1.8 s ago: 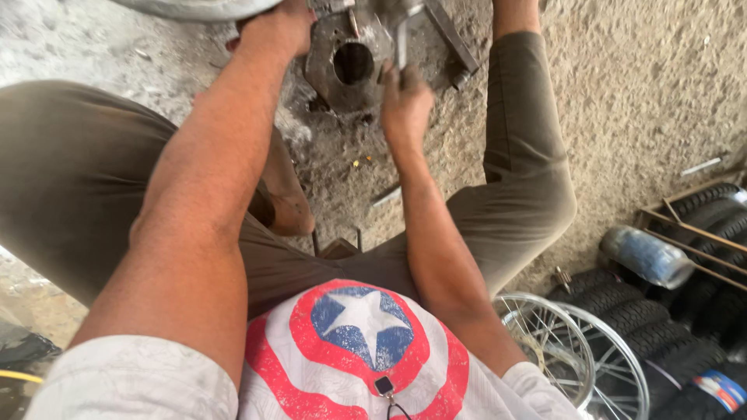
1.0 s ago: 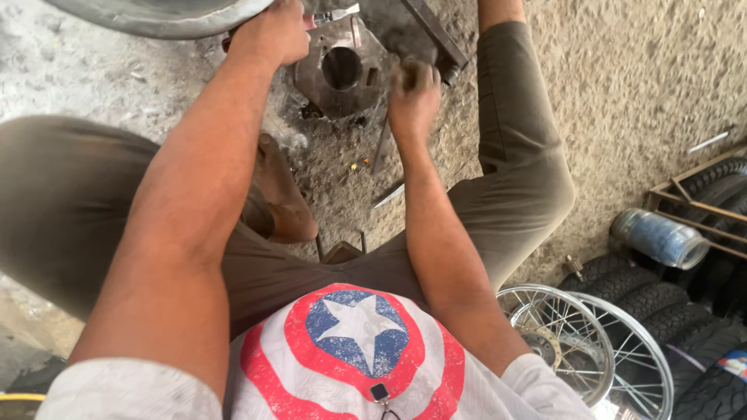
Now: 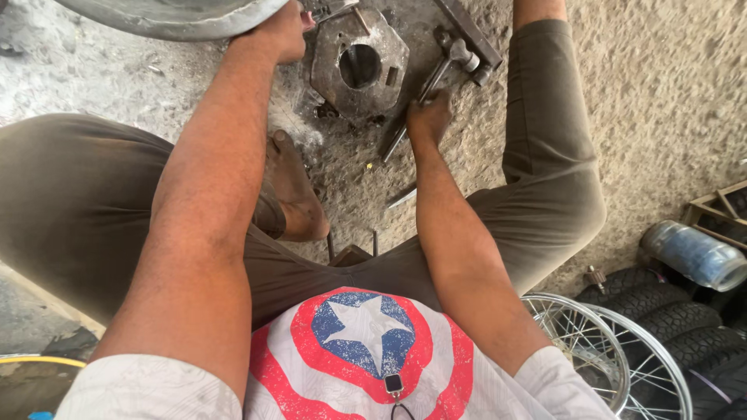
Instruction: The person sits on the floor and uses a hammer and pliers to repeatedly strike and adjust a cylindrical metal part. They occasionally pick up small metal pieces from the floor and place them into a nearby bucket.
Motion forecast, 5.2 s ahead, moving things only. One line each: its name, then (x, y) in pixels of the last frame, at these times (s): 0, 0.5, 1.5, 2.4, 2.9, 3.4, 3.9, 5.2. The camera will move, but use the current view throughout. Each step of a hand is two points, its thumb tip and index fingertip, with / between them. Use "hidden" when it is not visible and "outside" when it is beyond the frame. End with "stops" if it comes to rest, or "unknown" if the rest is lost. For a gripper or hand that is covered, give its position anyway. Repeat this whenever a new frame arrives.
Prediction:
ball-peen hammer: (428, 91) (467, 60) (409, 53) (396, 82) (402, 129) stops
red-handled pliers: (320, 19) (325, 11) (319, 14) (325, 10) (357, 22) (355, 30) (347, 23) (351, 32)
thin metal pin: (361, 21) (367, 19) (367, 22) (365, 21) (397, 42) (393, 44) (396, 39) (396, 38)
left hand: (300, 42)/(293, 33) (307, 36)/(300, 31) (310, 43)/(301, 42) (312, 35)/(301, 38) (330, 33)/(329, 32) (322, 50)/(331, 40) (334, 56)/(325, 40) (333, 62)/(324, 48)
right hand: (413, 102)/(427, 91) (459, 68)/(446, 85) (412, 64)/(402, 76) (398, 85)/(387, 103) (403, 60)/(419, 49) (394, 58)/(403, 65) (399, 52)/(402, 60) (400, 51)/(403, 59)

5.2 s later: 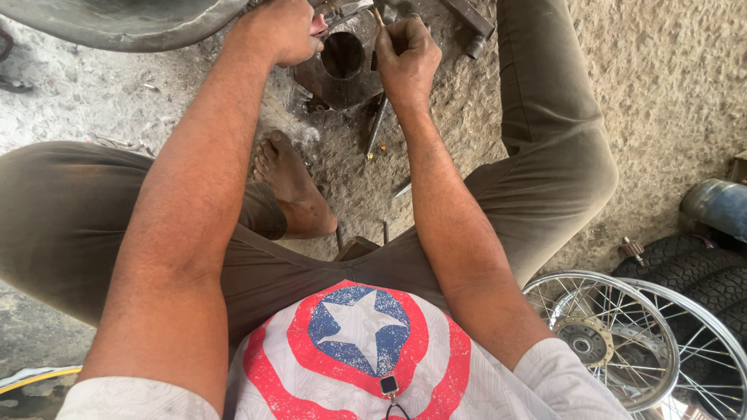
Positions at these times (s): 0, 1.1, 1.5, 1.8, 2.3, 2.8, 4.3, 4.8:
ball-peen hammer: (382, 107) (405, 69) (384, 33) (378, 30) (382, 38) (384, 48) (373, 118) (373, 118)
red-handled pliers: (331, 19) (295, 18) (301, 8) (300, 12) (297, 9) (302, 8) (323, 55) (321, 52)
thin metal pin: (378, 18) (354, 11) (355, 6) (355, 7) (350, 4) (348, 4) (380, 69) (375, 62)
left hand: (318, 52)/(308, 40) (282, 35)/(278, 29) (290, 30)/(285, 26) (293, 29)/(286, 27) (293, 26)/(282, 25) (293, 24)/(280, 26) (295, 50)/(280, 45) (303, 56)/(280, 43)
right hand: (384, 30)/(388, 38) (404, 72)/(403, 76) (400, 40)/(401, 33) (398, 41)/(405, 23) (395, 54)/(401, 41) (396, 56)/(398, 52) (373, 72)/(390, 75) (366, 76)/(380, 82)

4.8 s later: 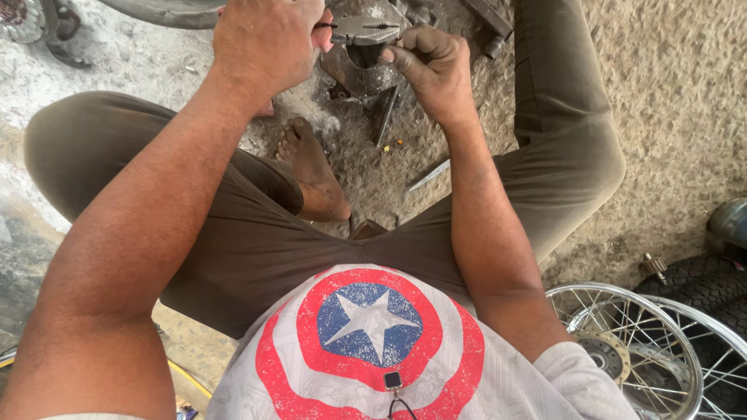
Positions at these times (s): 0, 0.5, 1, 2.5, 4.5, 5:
left hand: (327, 33)/(308, 20) (322, 37)/(320, 42) (312, 37)/(321, 49) (312, 42)/(318, 37) unknown
right hand: (385, 55)/(397, 61) (387, 46)/(419, 60) (384, 50)/(413, 64) (389, 47)/(408, 62) (403, 39)/(405, 39) (386, 56)/(389, 56)

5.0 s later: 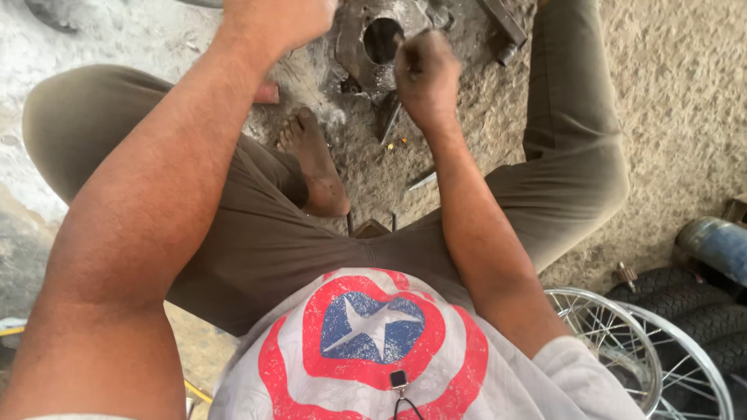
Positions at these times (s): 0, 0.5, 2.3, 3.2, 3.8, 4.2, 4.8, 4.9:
red-handled pliers: hidden hidden outside outside outside outside (362, 35) (367, 43)
thin metal pin: hidden hidden hidden outside outside outside (422, 12) (423, 10)
left hand: (317, 5)/(309, 15) outside outside outside outside outside (336, 56)/(331, 50) (360, 72)/(361, 55)
right hand: (402, 55)/(406, 56) (399, 59)/(403, 58) (397, 59)/(407, 57) (396, 41)/(401, 27) (411, 30)/(415, 26) (430, 31)/(424, 29) (438, 18)/(431, 18) (449, 15)/(440, 15)

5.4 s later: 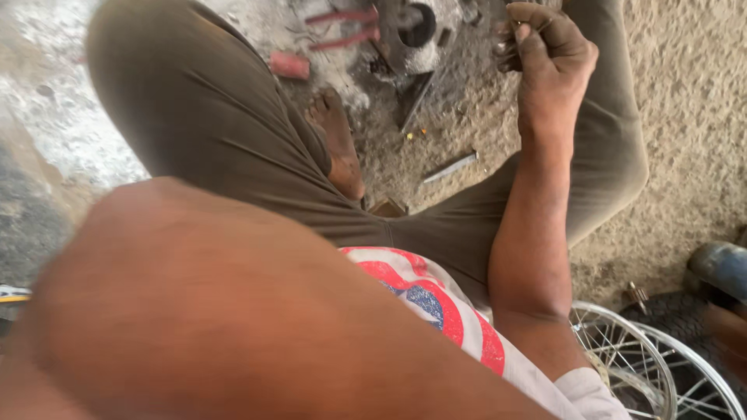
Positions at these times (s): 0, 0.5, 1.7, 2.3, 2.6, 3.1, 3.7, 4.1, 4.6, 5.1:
thin metal pin: (515, 21) (454, 35) (433, 20) (460, 15) (458, 17) (453, 30) (446, 22) (442, 25) (442, 23) (433, 28)
small metal spring with loop: hidden (442, 29) (435, 8) (435, 9) (437, 13) (438, 29) (433, 22) (427, 24) stops
left hand: (530, 173)/(561, 162) (431, 41)/(441, 18) (429, 11)/outside (429, 15)/outside (428, 22)/(435, 7) (431, 38)/(437, 28) (435, 31)/(434, 19) (425, 30)/(425, 20) stops
right hand: (518, 25)/(512, 12) (447, 36)/(453, 28) (438, 36)/(440, 23) (452, 18)/(456, 14) (453, 18)/(456, 15) (452, 33)/(455, 29) (449, 26)/(449, 23) (445, 26)/(445, 27) (451, 27)/(449, 28) (443, 29)/(442, 33)

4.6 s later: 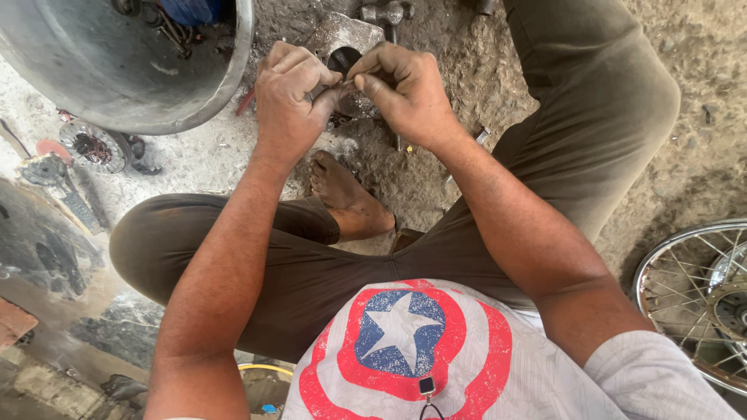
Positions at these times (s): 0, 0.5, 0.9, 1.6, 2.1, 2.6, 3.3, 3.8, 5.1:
thin metal pin: (350, 79) (347, 86) (348, 82) (352, 68) (350, 64) hidden hidden hidden (346, 71)
small metal spring with loop: (341, 82) (339, 88) (341, 85) (341, 77) (320, 74) hidden hidden hidden (329, 76)
left hand: (342, 87)/(333, 86) (340, 92)/(332, 90) (341, 88)/(332, 86) (340, 82)/(333, 77) (318, 76)/(331, 72) (323, 95)/(318, 85) (316, 69)/(314, 42) unknown
right hand: (360, 77)/(359, 78) (357, 81)/(358, 84) (356, 76)/(356, 80) (365, 60)/(358, 65) (360, 63)/(354, 55) (356, 72)/(360, 59) (360, 89)/(364, 75) (335, 75)/(339, 77) (345, 72)/(345, 67)

